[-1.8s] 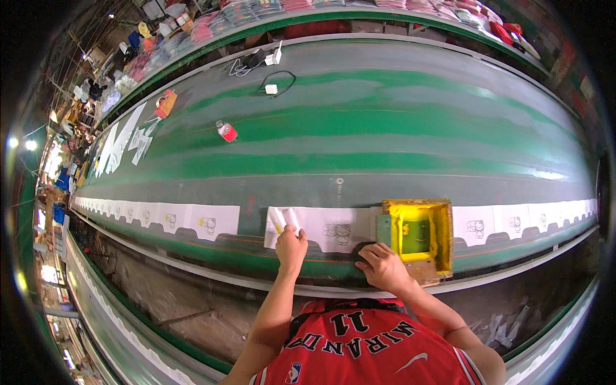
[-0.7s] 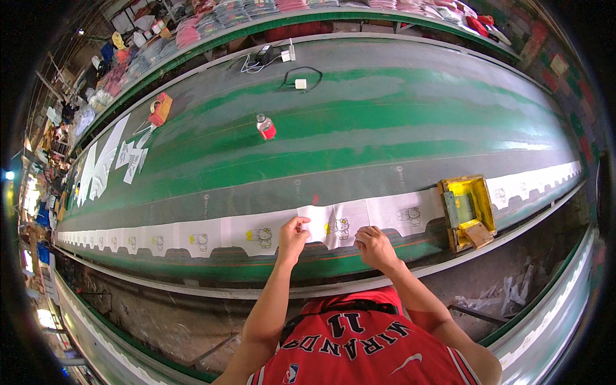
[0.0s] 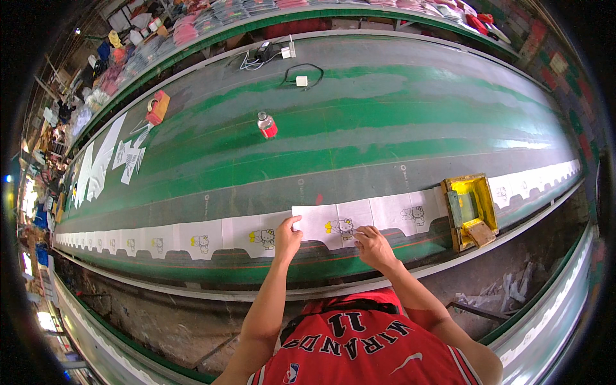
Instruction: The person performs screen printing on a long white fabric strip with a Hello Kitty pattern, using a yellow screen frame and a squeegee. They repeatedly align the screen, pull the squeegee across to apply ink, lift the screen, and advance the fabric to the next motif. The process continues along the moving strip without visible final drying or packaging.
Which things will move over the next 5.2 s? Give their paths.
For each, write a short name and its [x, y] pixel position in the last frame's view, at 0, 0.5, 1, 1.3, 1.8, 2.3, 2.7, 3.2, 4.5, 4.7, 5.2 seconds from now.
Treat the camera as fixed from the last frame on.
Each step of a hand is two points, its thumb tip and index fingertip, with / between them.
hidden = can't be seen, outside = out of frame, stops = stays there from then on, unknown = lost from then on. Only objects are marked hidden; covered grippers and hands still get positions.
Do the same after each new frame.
yellow-inked wooden screen frame: [469, 211] [469, 211] [469, 211] [465, 209] [457, 211] [454, 208] [414, 215] [403, 224] stops
wooden squeegee: [481, 233] [481, 233] [481, 233] [481, 233] [481, 233] [481, 233] [481, 233] [481, 233] [422, 244] [423, 249] [415, 198]
left hand: [298, 233]/[300, 218] [301, 229]/[297, 216] [385, 228]/[383, 214] [435, 220]/[423, 206] [447, 220]/[427, 198] [438, 219]/[426, 193] [390, 227]/[379, 200] [378, 235]/[366, 209] [381, 233]/[372, 207] stops
right hand: [357, 244]/[355, 237] [361, 247]/[359, 240] [435, 231]/[434, 223] [484, 212]/[484, 203] [488, 209]/[486, 217] [487, 204]/[485, 215] [455, 217]/[452, 224] [443, 225]/[442, 233] [426, 254]/[422, 243] [426, 256]/[423, 248] [412, 203]/[412, 198]

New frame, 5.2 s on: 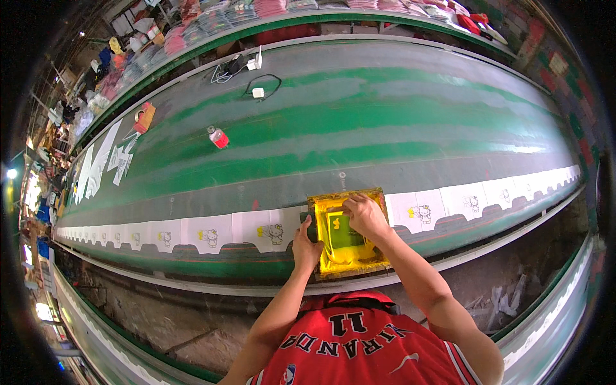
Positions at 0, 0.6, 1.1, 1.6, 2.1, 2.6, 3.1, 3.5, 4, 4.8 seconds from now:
yellow-inked wooden screen frame: [347, 232] [347, 231] [338, 231] [421, 218] [439, 215] [466, 207] [464, 209] [463, 211] [463, 212] [490, 201]
wooden squeegee: [345, 208] [346, 258] [342, 265] [456, 242] [480, 236] [505, 216] [511, 215] [518, 219] [509, 188] [540, 200]
left hand: [318, 241]/[308, 215] [317, 239]/[305, 216] [303, 244]/[291, 223] [388, 232]/[376, 211] [410, 228]/[398, 207] [440, 216]/[431, 192] [445, 217]/[436, 195] [444, 217]/[436, 196] [445, 218]/[436, 197] [470, 212]/[462, 191]
right hand: [346, 212]/[347, 208] [357, 266]/[351, 255] [350, 275]/[341, 259] [434, 257]/[430, 243] [452, 249]/[448, 238] [476, 232]/[473, 224] [478, 234]/[477, 227] [485, 240]/[482, 231] [475, 202]/[472, 197] [502, 225]/[501, 216]

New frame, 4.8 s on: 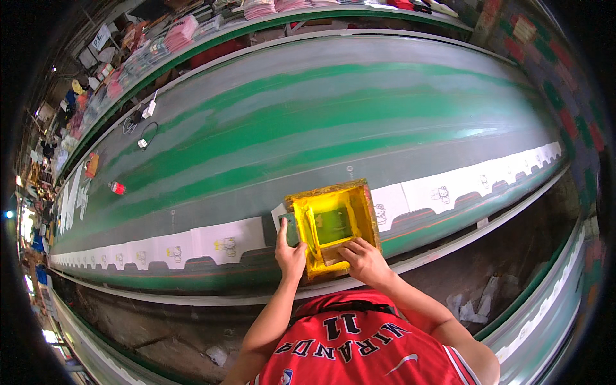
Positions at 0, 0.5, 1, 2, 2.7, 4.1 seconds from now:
yellow-inked wooden screen frame: [332, 228] [369, 222] [372, 220] [402, 210] [380, 215] [313, 242]
wooden squeegee: [336, 254] [390, 241] [396, 243] [320, 297] stops
white Hello Kitty fabric piece: [280, 218] [280, 218] [280, 218] [313, 224] [291, 231] [253, 229]
left hand: [303, 243]/[285, 219] [336, 236]/[322, 213] [340, 236]/[324, 213] [327, 223]/[321, 221] [272, 233]/[269, 238] [249, 231]/[268, 226]
right hand: [350, 262]/[342, 251] [388, 251]/[381, 242] [391, 255]/[385, 245] [442, 211]/[429, 221] [424, 210]/[411, 221] [367, 237]/[358, 242]

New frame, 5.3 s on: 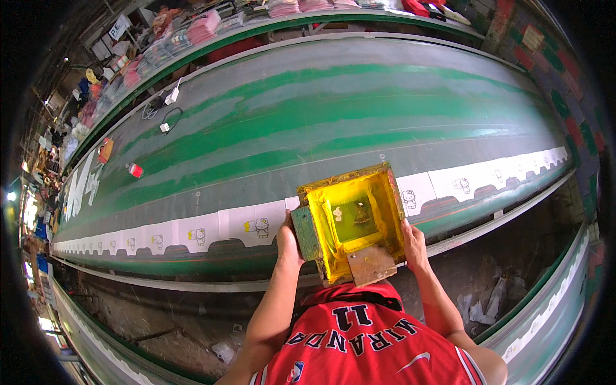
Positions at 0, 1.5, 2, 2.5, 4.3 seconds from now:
left hand: [288, 211]/[307, 209] [302, 225]/[312, 219] [303, 221]/[312, 213] stops

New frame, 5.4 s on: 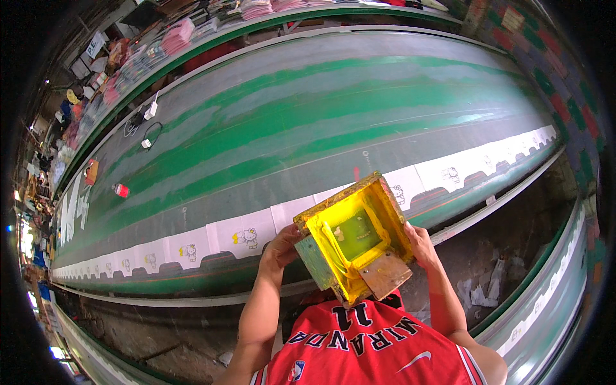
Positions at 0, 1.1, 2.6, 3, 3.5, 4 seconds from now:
yellow-inked wooden screen frame: [355, 237] [355, 241] [363, 244] [366, 246] [389, 230] [415, 190]
left hand: [302, 235]/[310, 219] [298, 232]/[304, 231] [284, 241]/[282, 233] [301, 263]/[299, 271] [333, 281]/[333, 275] [361, 219]/[360, 225]
right hand: [405, 222]/[397, 232] [405, 226]/[397, 239] [411, 234]/[400, 244] [413, 237]/[403, 247] [436, 219]/[423, 227] [454, 184]/[443, 194]

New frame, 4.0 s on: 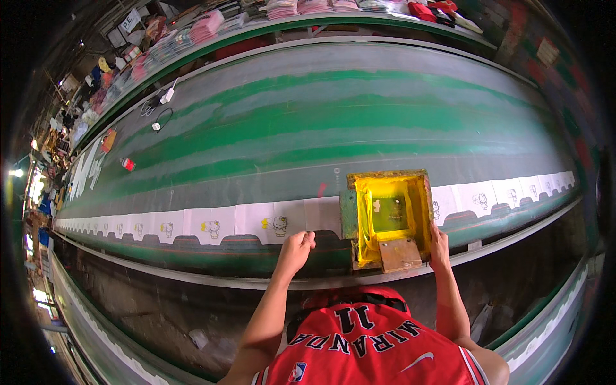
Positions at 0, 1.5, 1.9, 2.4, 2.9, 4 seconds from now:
yellow-inked wooden screen frame: [389, 218] [353, 227] [354, 227] [353, 227] [355, 227] [408, 216]
wooden squeegee: [399, 255] [399, 255] [399, 255] [376, 238] [366, 205] [505, 203]
left hand: [314, 236]/[313, 241] [320, 228]/[306, 201] [321, 228]/[307, 201] [322, 229]/[306, 201] [324, 230]/[308, 201] [373, 225]/[356, 196]
right hand: [434, 222]/[421, 230] [391, 234]/[392, 237] [393, 235]/[394, 231] [366, 260]/[362, 250] [361, 230]/[358, 223] [421, 250]/[417, 239]

